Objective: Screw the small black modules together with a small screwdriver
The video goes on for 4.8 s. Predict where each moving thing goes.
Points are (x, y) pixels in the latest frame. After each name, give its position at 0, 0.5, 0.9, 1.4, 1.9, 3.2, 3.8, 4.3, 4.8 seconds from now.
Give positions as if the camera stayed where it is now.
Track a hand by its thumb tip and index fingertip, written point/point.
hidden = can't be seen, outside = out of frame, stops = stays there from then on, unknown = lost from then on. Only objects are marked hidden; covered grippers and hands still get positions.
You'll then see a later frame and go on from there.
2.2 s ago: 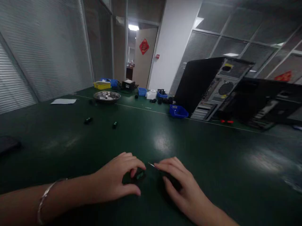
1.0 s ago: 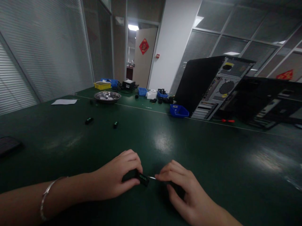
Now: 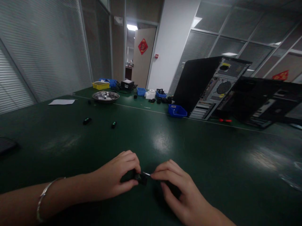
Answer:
small green-handled screwdriver: (161, 180) (161, 177) (163, 175) (159, 168) stops
small black module: (142, 179) (140, 177) (141, 177) hidden hidden (145, 197) (145, 193) (146, 194) (122, 137)
tiny green circuit board: (138, 178) (126, 203) (126, 203) hidden hidden (155, 179) (148, 190) (147, 191) (122, 136)
left hand: (135, 181)/(140, 179) (131, 179)/(144, 173) (126, 216)/(135, 202) (134, 211)/(140, 203) (144, 217)/(146, 195) (139, 209)/(154, 200) (140, 210)/(151, 193) (141, 209)/(151, 191) (123, 143)/(125, 131)
right hand: (164, 185)/(151, 182) (164, 180)/(152, 179) (164, 177)/(153, 177) (162, 191)/(147, 191) outside/(136, 209) (155, 184)/(152, 176) (150, 201)/(144, 192) (150, 204)/(142, 192) (158, 188)/(149, 189)

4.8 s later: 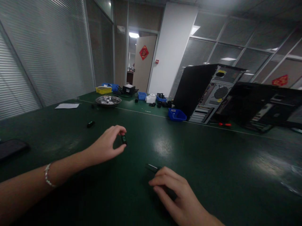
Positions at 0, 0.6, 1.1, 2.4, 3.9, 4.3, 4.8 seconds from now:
small green-handled screwdriver: (159, 169) (159, 169) (162, 172) (159, 176) (160, 182) (160, 181) (161, 177)
small black module: (124, 139) (105, 125) hidden (106, 125) stops
small black module: (116, 128) (116, 128) (116, 126) (140, 178) (141, 178) (141, 180) (140, 181)
left hand: (125, 146)/(127, 134) (105, 128)/(108, 121) (117, 134)/(121, 130) (134, 185)/(142, 181) (137, 182)/(143, 178) (137, 186)/(143, 181) (133, 174)/(148, 177)
right hand: (157, 188)/(148, 188) (155, 188)/(147, 191) (162, 179)/(152, 171) (162, 182)/(151, 177) (159, 186)/(149, 183) (160, 184)/(149, 180) (161, 179)/(152, 174)

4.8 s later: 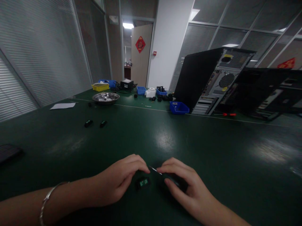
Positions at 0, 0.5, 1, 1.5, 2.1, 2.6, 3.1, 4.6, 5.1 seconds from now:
small green-handled screwdriver: (167, 178) (166, 182) (165, 185) (164, 188) (166, 183) (167, 181) (166, 185) (169, 176) (161, 174)
small black module: (143, 183) (143, 177) (142, 178) (143, 181) (142, 178) (142, 180) (143, 181) stops
tiny green circuit board: (143, 183) (142, 176) (142, 177) (143, 180) (142, 177) (142, 179) (143, 179) hidden (153, 201)
left hand: (135, 175)/(152, 177) (137, 180)/(143, 178) (137, 181)/(143, 179) (139, 185)/(144, 182) (139, 182)/(144, 179) (138, 187)/(148, 172) (140, 186)/(146, 180) (133, 178)/(136, 182) (148, 205)/(149, 220)
right hand: (167, 179)/(156, 174) (166, 185)/(155, 182) (167, 189)/(153, 185) (163, 191)/(150, 186) (166, 187)/(155, 186) (167, 184)/(155, 183) (167, 189)/(156, 188) (167, 175)/(158, 172) outside/(149, 203)

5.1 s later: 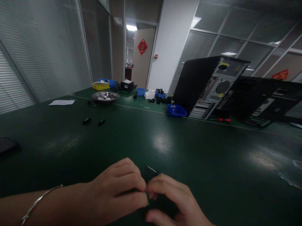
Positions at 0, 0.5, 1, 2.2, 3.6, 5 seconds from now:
small black module: (139, 181) (139, 181) (140, 185) (147, 192) (143, 192) (113, 126)
tiny green circuit board: (147, 196) (159, 178) (159, 179) (151, 192) (145, 194) (114, 124)
left hand: (142, 199)/(142, 213) (136, 169)/(140, 171) (134, 182)/(147, 186) (146, 200)/(147, 201) (142, 210)/(147, 189) (115, 129)/(115, 124)
right hand: (145, 220)/(143, 198) (160, 176)/(158, 179) (157, 177)/(157, 179) (155, 196)/(148, 192) (149, 200)/(142, 197) (154, 197)/(142, 196)

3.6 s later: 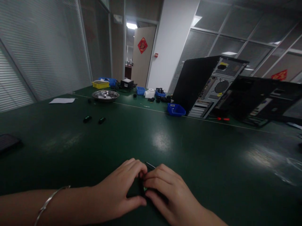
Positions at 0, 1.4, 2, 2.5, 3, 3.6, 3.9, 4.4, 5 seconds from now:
small green-handled screwdriver: (154, 168) (154, 168) (154, 168) (161, 167) (166, 168) (162, 182) stops
small black module: (143, 186) (113, 124) stops
small black module: (87, 119) (87, 119) (87, 116) (87, 115) (144, 175) (144, 174) (145, 174) (145, 176) (147, 176)
tiny green circuit board: (144, 188) (114, 122) stops
left hand: (141, 203)/(146, 184) (115, 127)/(115, 122) (100, 114)/(100, 110) (91, 116)/(88, 114) (136, 178)/(144, 178) (135, 176)/(140, 178) (136, 176)/(142, 177) (136, 179)/(144, 179) (137, 178)/(144, 181)
right hand: (148, 193)/(141, 190) (152, 190)/(141, 189) (154, 190)/(144, 191) (156, 182)/(148, 166) (164, 168)/(154, 158) (157, 186)/(145, 178) (157, 188)/(146, 181) stops

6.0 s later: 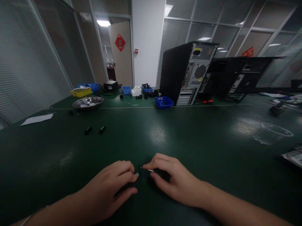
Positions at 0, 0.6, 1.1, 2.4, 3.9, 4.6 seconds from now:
small black module: (136, 176) (136, 179) (135, 197) (136, 177) stops
left hand: (128, 187)/(139, 183) (130, 192)/(138, 194) (126, 191)/(144, 196) (132, 183)/(140, 180) (132, 179)/(142, 174) (133, 180)/(141, 176)
right hand: (153, 176)/(142, 171) (153, 176)/(142, 170) (154, 172)/(143, 167) (152, 180)/(139, 177) (152, 181)/(140, 180) (153, 182)/(140, 180)

